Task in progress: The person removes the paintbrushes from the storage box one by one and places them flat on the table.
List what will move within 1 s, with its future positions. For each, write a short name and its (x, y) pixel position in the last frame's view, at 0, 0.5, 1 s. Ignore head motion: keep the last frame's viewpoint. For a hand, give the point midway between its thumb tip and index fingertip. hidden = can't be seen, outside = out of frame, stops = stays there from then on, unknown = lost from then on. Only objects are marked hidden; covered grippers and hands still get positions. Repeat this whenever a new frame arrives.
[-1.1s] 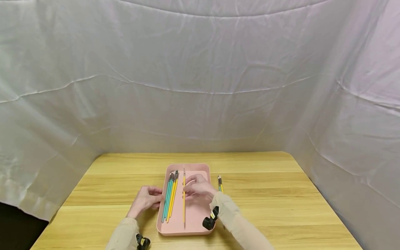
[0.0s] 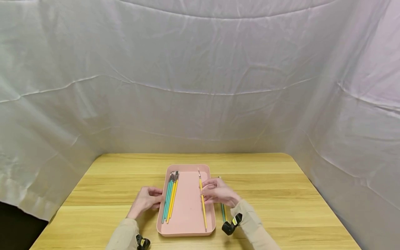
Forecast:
thin yellow paintbrush: (202, 199) (215, 199) (223, 198)
right hand: (202, 191) (214, 190) (223, 192)

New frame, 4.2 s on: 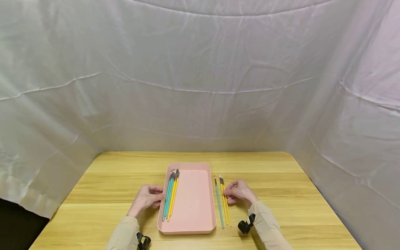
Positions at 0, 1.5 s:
right hand: (225, 193) (189, 184)

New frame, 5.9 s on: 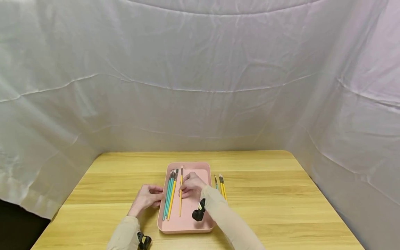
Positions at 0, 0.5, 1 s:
slim yellow paintbrush: (181, 191) (183, 190) (192, 189)
right hand: (182, 186) (183, 185) (191, 184)

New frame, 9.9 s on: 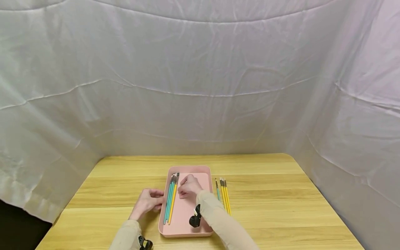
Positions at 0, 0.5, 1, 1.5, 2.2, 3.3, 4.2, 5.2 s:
yellow paintbrush with wide dark tip: (174, 199) (174, 199) (174, 198) (175, 199) (176, 198) (179, 197) (182, 194) (195, 190)
right hand: (180, 189) (177, 193) (177, 193) (177, 193) (176, 192) (178, 191) (180, 187) (194, 181)

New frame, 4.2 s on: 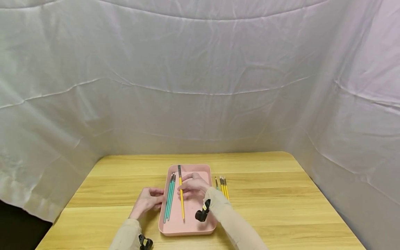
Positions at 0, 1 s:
yellow paintbrush with wide dark tip: (182, 192) (195, 188)
right hand: (180, 186) (194, 180)

